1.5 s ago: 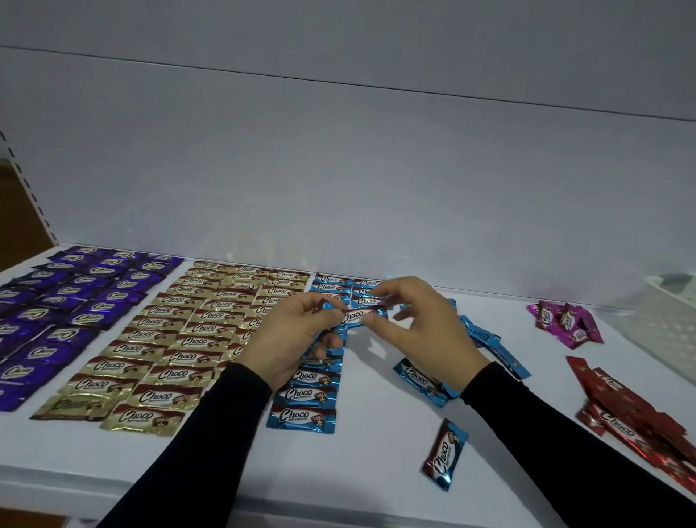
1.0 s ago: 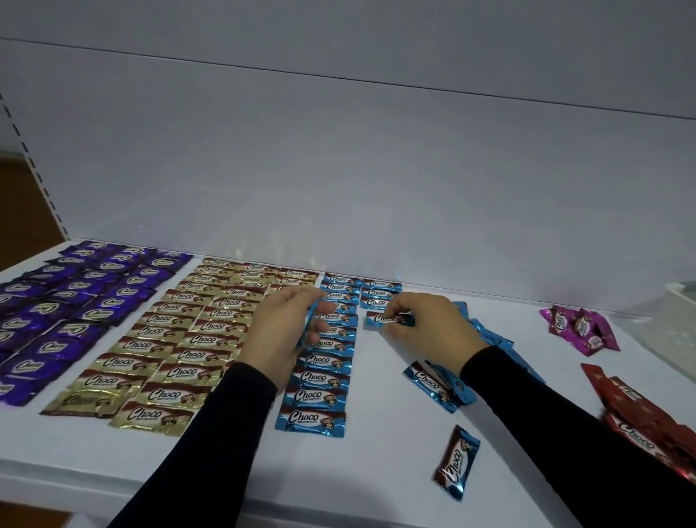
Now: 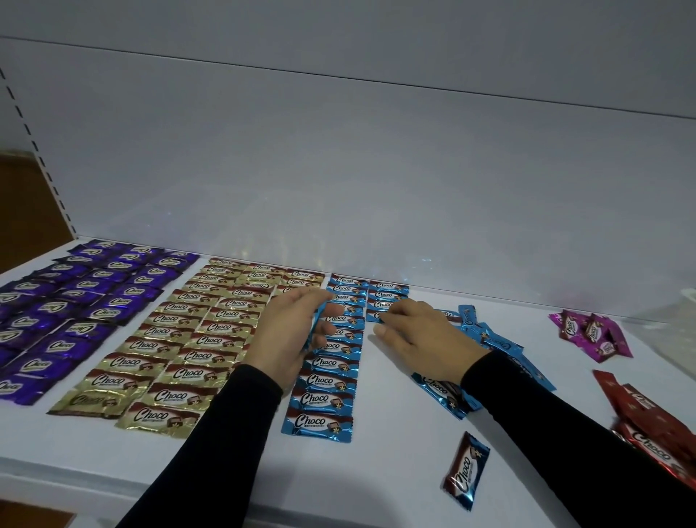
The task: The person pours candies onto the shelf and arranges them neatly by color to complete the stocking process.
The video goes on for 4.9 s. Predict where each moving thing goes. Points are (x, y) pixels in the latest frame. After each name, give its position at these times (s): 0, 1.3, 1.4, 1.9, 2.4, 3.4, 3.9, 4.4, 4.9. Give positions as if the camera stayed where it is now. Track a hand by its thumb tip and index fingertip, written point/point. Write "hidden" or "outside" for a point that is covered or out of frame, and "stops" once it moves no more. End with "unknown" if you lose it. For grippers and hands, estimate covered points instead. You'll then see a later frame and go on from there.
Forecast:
blue Choco candy packet: (318, 319) (378, 327) (380, 328) (396, 335) (395, 339) (385, 330) stops
blue Choco candy packet: (465, 469) (465, 469) (465, 469) (465, 469) (465, 469) (465, 469) (465, 469) (465, 469) (464, 447)
left hand: (326, 287)/(333, 289) (362, 314)/(366, 307) (362, 311)/(368, 305) (438, 477)/(414, 383) (461, 526)/(426, 409) (461, 526)/(426, 408) (460, 526)/(426, 409) (459, 506)/(426, 408) (465, 440)/(458, 427)
right hand: (377, 324)/(384, 337) (373, 337)/(370, 319) (376, 334)/(375, 318) (395, 340)/(397, 331) (398, 349)/(389, 343) (384, 345)/(380, 330) (382, 347)/(384, 343) (433, 330)/(422, 316) (445, 397)/(494, 409)

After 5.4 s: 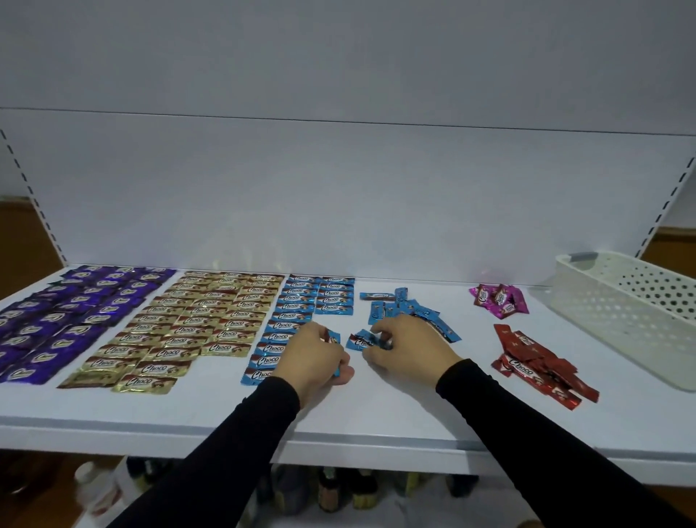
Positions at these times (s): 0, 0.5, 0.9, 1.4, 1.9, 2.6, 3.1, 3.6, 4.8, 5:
small stack of blue candy packets: (367, 341) (366, 342) (377, 325) hidden hidden hidden hidden hidden hidden hidden
bunch of blue candy packets: (400, 311) (400, 311) (394, 310) (389, 310) (409, 316) (404, 321) (411, 310) (417, 275) (352, 303) (347, 309)
left hand: (338, 358)/(336, 339) (333, 338)/(330, 328) (370, 309)/(379, 313) (353, 300)/(357, 302) (356, 299)/(363, 303) (362, 300)/(363, 303) (360, 301)/(360, 302) (369, 295)/(376, 302) (347, 286)/(342, 292) (346, 279)/(340, 297)
right hand: (364, 340)/(375, 337) (360, 350)/(369, 344) (361, 328)/(364, 322) (370, 308)/(376, 282) (396, 317)/(396, 290) (385, 317)/(426, 315) (397, 324)/(414, 308) (401, 279)/(406, 281) (420, 306)/(422, 315) (392, 294)/(396, 302)

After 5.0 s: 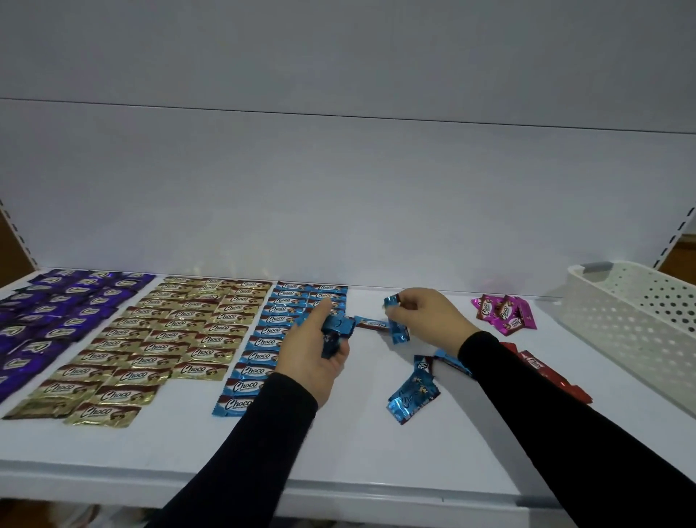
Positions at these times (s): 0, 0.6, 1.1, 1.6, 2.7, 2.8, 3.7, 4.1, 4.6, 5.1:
bunch of blue candy packets: (334, 329) (328, 326) (305, 327) (257, 321) (227, 328) (227, 329) (278, 347) (271, 354) (270, 345) (238, 338)
blue Choco candy packet: (372, 323) (372, 323) (369, 334) (321, 352) (294, 337) (294, 338) hidden hidden hidden (312, 334)
blue Choco candy packet: hidden hidden hidden hidden hidden hidden (298, 332) (309, 329) (313, 339) (319, 356)
left hand: (334, 294)/(328, 312) (343, 306)/(337, 311) (317, 303)/(313, 305) (269, 295)/(272, 301) (234, 302)/(238, 307) (234, 304)/(240, 309) (290, 319)/(295, 319) (295, 325)/(299, 328) (291, 322)/(287, 316) (251, 309)/(250, 310)
right hand: (386, 310)/(390, 317) (375, 294)/(374, 297) (387, 313)/(385, 310) (342, 345)/(351, 357) (304, 348)/(312, 344) (304, 349)/(311, 343) (301, 331)/(304, 313) (321, 336)/(321, 327) (309, 350)/(310, 335) (318, 352)/(313, 356)

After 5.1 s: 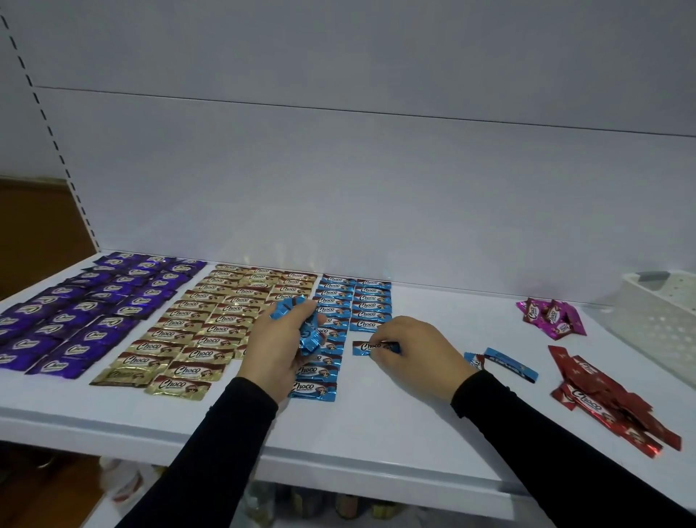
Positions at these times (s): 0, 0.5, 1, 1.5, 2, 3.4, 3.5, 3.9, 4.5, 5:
bunch of blue candy packets: (301, 324) (298, 327) (302, 330) (325, 335) (346, 342) (330, 332) (334, 335) (328, 337) (301, 336) (300, 339)
blue Choco candy packet: hidden hidden hidden hidden hidden (370, 344) (378, 328) (373, 344) (365, 359) (359, 352)
left hand: (315, 297)/(311, 298) (310, 299)/(305, 301) (312, 302)/(306, 302) (335, 317)/(333, 309) (357, 318)/(362, 306) (356, 323)/(351, 312) (363, 324)/(358, 315) (354, 328)/(347, 316) (317, 299)/(317, 305) (316, 305)/(316, 311)
right hand: (374, 343)/(367, 347) (357, 355)/(360, 354) (353, 356)/(360, 350) (357, 323)/(363, 335) (361, 332)/(358, 339) (372, 333)/(371, 319) (378, 326)/(375, 311) (369, 353)/(368, 340) (367, 369)/(358, 368) (356, 365)/(354, 364)

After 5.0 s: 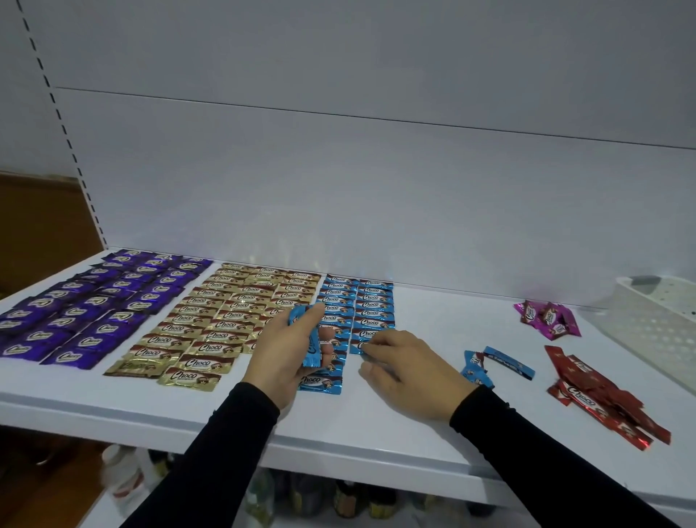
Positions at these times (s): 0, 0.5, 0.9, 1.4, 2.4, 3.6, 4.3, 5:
bunch of blue candy packets: (308, 334) (349, 352) (332, 353) (327, 337) (303, 341) (341, 347) (324, 333) (294, 325)
blue Choco candy packet: hidden (362, 332) (366, 334) (372, 344) (366, 368) stops
blue Choco candy packet: hidden hidden hidden hidden hidden (360, 340) (368, 356) (371, 388)
left hand: (324, 301)/(323, 308) (350, 297)/(372, 322) (345, 312)/(355, 331) (349, 335)/(343, 319) (315, 312)/(316, 315) (361, 347)/(361, 330) (345, 349)/(338, 320) (303, 313)/(303, 305)
right hand: (361, 360)/(359, 360) (357, 334)/(361, 325) (383, 319)/(381, 320) (369, 350)/(376, 333) (367, 377)/(358, 370) (372, 335)/(371, 322) (361, 368)/(371, 356) (371, 383)/(370, 375)

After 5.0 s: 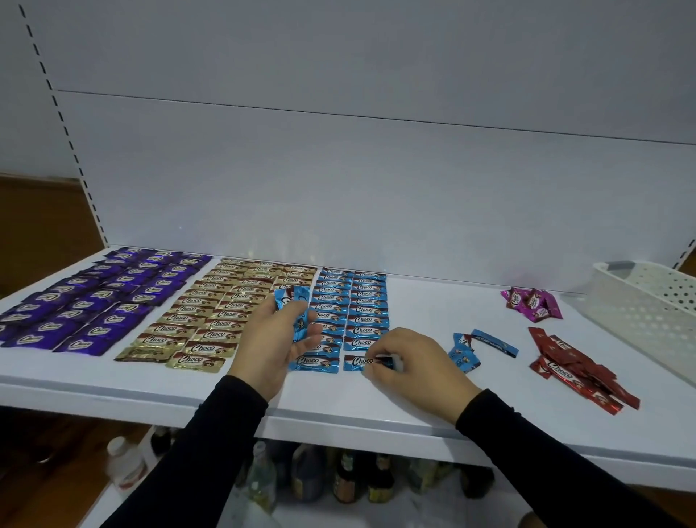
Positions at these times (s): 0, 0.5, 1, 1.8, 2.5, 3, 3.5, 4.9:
bunch of blue candy packets: (294, 309) (291, 312) (319, 321) (312, 319) (321, 321) (320, 322) (290, 318) (317, 331)
blue Choco candy packet: hidden hidden hidden (349, 341) (353, 344) (363, 337) (365, 369) (361, 372)
left hand: (301, 297)/(301, 291) (299, 299)/(301, 294) (324, 323)/(331, 311) (337, 338)/(336, 318) (345, 346)/(343, 321) (343, 335)/(342, 323) (303, 308)/(308, 310) (323, 338)/(333, 331)
right hand: (366, 361)/(365, 355) (359, 371)/(351, 356) (362, 347)/(357, 330) (359, 343)/(368, 333) (348, 362)/(353, 337) (362, 333)/(363, 322) (364, 371)/(365, 360) (360, 329)/(352, 324)

